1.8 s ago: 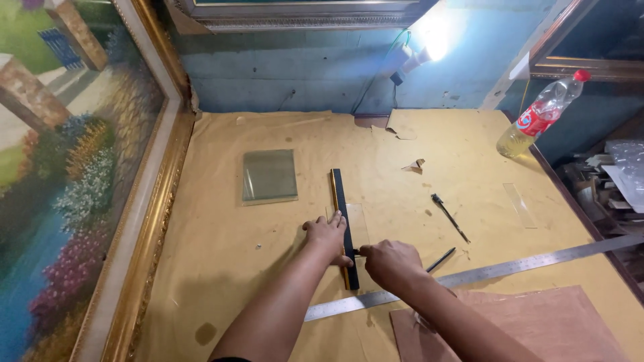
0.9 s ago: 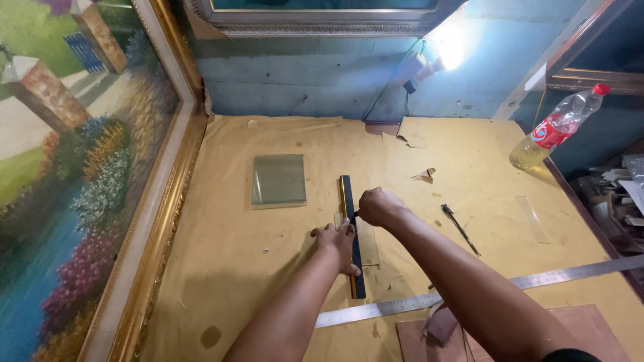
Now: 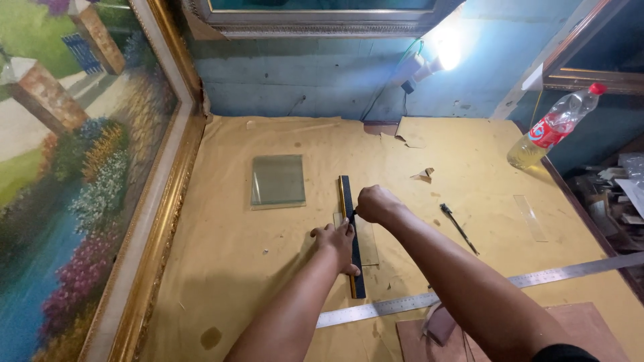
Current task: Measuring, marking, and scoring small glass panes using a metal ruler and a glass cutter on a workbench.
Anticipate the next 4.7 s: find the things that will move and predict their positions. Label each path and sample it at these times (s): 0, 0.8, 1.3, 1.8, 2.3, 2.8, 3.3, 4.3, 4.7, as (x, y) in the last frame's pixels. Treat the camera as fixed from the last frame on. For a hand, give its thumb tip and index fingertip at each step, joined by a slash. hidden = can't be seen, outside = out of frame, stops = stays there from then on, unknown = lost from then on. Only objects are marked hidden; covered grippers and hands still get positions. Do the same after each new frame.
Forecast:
black and gold straightedge: (351, 236) (352, 239) (352, 240) (395, 219) (394, 225) stops
brass-handled glass cutter: (356, 211) (365, 269) (381, 246) (421, 226) (441, 249) stops
small clear glass pane: (360, 239) (360, 239) (360, 239) (360, 239) (356, 238) (370, 247) (435, 246) (530, 245) (528, 243)
left hand: (362, 274)/(350, 229) (358, 272)/(352, 229) (351, 261)/(341, 234) (351, 285)/(339, 258) (353, 262)/(331, 255) (359, 261)/(356, 254) (438, 270)/(433, 261) (546, 269)/(527, 265) (546, 267)/(529, 264)
right hand: (359, 211)/(367, 211) (372, 273)/(371, 273) (369, 280)/(384, 281) (394, 259)/(418, 262) (366, 256)/(379, 249) (388, 269)/(386, 266) (451, 273)/(450, 268) (558, 238)/(567, 236) (575, 230)/(572, 237)

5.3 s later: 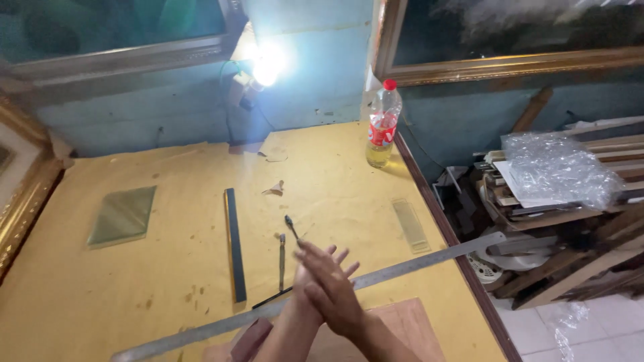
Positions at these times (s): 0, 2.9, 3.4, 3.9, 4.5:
left hand: (303, 246)/(335, 242) (125, 223)/(165, 209) (110, 225)/(153, 207) (178, 266)/(193, 260) (107, 329)/(111, 304)

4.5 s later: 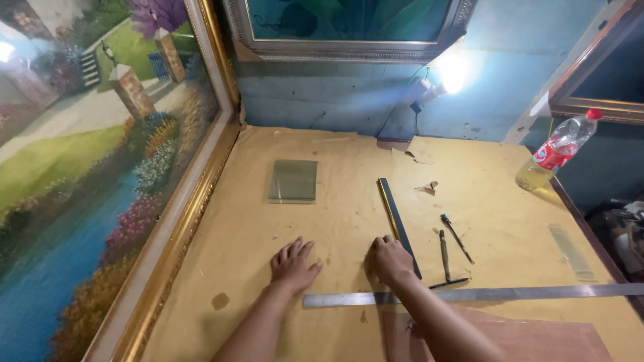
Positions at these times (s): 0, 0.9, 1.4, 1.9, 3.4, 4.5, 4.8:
long metal ruler: (483, 295) (483, 295) (483, 295) (483, 295) (489, 295) (529, 286) (533, 288)
small clear glass pane: (294, 181) (294, 181) (295, 179) (294, 171) (371, 238) (364, 241) (364, 241)
left hand: (318, 262)/(312, 244) (325, 223)/(316, 222) (320, 207)/(304, 197) (294, 186)/(297, 194) (352, 247)/(369, 236) (358, 268)/(332, 261) (359, 267)/(337, 260)
right hand: (377, 270)/(378, 248) (364, 252)/(369, 247) (365, 246)/(370, 246) (369, 248)/(368, 247) (468, 305)/(471, 292) (490, 287)/(485, 271) (493, 290)/(489, 274)

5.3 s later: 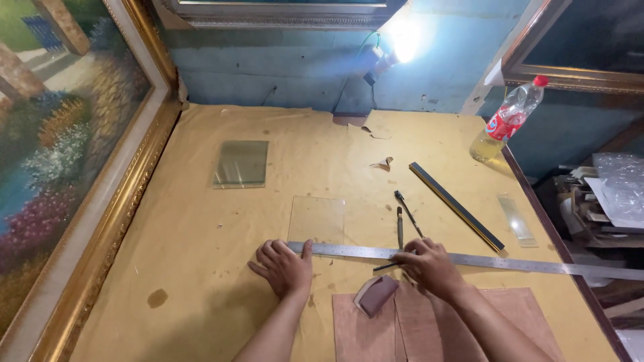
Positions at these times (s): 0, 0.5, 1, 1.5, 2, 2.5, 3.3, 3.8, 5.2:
black pen: (390, 265) (388, 268) (379, 221) (360, 224) (357, 230) (357, 230) (359, 231) (357, 231) (387, 217)
long metal ruler: (478, 261) (471, 259) (465, 256) (459, 252) (457, 251) (459, 252) (459, 253) (458, 252) (467, 254)
right hand: (400, 267)/(392, 260) (386, 270)/(380, 264) (374, 210)/(362, 204) (349, 225)/(351, 220) (339, 233)/(345, 236) (339, 234)/(346, 235) (342, 233)/(339, 227) (344, 237)/(338, 235) (372, 214)/(365, 208)

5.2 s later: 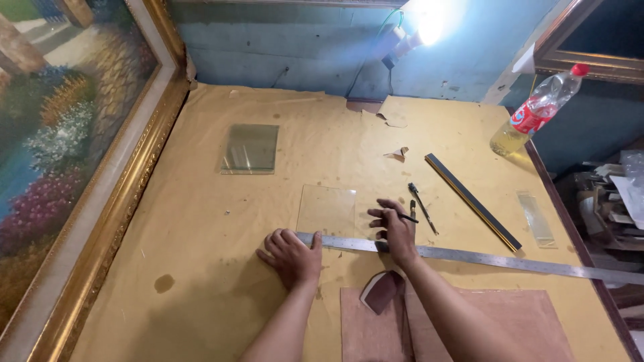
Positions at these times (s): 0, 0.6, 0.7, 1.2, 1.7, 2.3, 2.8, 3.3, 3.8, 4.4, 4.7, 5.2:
black pen: (401, 214) (402, 234) (404, 229) (398, 224) (398, 222) (389, 205) (371, 197) (367, 199) (367, 200) (367, 200) (383, 190) (393, 238)
long metal ruler: (485, 258) (494, 257) (494, 255) (488, 250) (487, 244) (476, 235) (470, 232) (470, 233) (469, 232) (471, 233) (471, 233) (479, 246)
small clear glass pane: (326, 215) (326, 215) (327, 220) (320, 234) (325, 235) stops
left hand: (316, 237)/(293, 237) (330, 239)/(305, 226) (348, 252)/(329, 228) (350, 279)/(339, 249) (322, 210)/(293, 204) (317, 211)/(295, 206) (322, 211)/(296, 206) (322, 212)/(296, 206) (321, 212)/(296, 206) (320, 213)/(296, 206) (320, 212)/(296, 205) (306, 200)/(288, 199)
right hand: (385, 210)/(377, 203) (395, 242)/(389, 227) (397, 237)/(389, 222) (392, 233)/(382, 220) (393, 233)/(385, 219) (377, 208)/(372, 197) (356, 199)/(352, 198) (354, 203)/(350, 202) (354, 203)/(351, 202) (353, 203)/(351, 202) (368, 189)/(363, 185) (384, 240)/(378, 227)

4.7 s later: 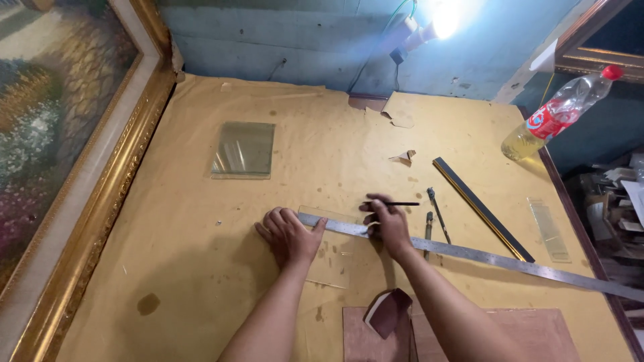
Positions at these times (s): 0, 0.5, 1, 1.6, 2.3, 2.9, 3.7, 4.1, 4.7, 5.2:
black and gold straightedge: (483, 209) (483, 209) (483, 209) (483, 209) (414, 183) (352, 208) (358, 218) stops
thin black brush: (439, 215) (439, 215) (439, 215) (439, 215) (439, 215) (439, 215) (440, 221) (423, 213) (363, 250) (360, 250)
black pen: (390, 203) (400, 256) (404, 302) (453, 268) hidden hidden (414, 256) stops
long metal ruler: (491, 259) (500, 276) (506, 310) (501, 297) stops
small clear glass pane: (325, 246) (325, 246) (320, 249) (341, 219) (341, 218) (334, 215) (342, 218) stops
left hand: (320, 225)/(294, 218) (305, 212)/(285, 210) (324, 263)/(328, 242) (354, 224)/(351, 205) (355, 231)/(346, 206) (346, 222)/(341, 196) (370, 232)/(355, 210) (356, 230)/(346, 203) (356, 226)/(350, 196) (358, 226)/(348, 193)
right hand: (374, 201)/(367, 195) (390, 257)/(384, 243) (393, 306)/(385, 292) (443, 261)/(441, 245) (413, 234)/(423, 219) (359, 255)/(368, 231) (440, 240)/(453, 231) (421, 227)/(417, 224) (369, 271)/(369, 258) (361, 278)/(368, 254)

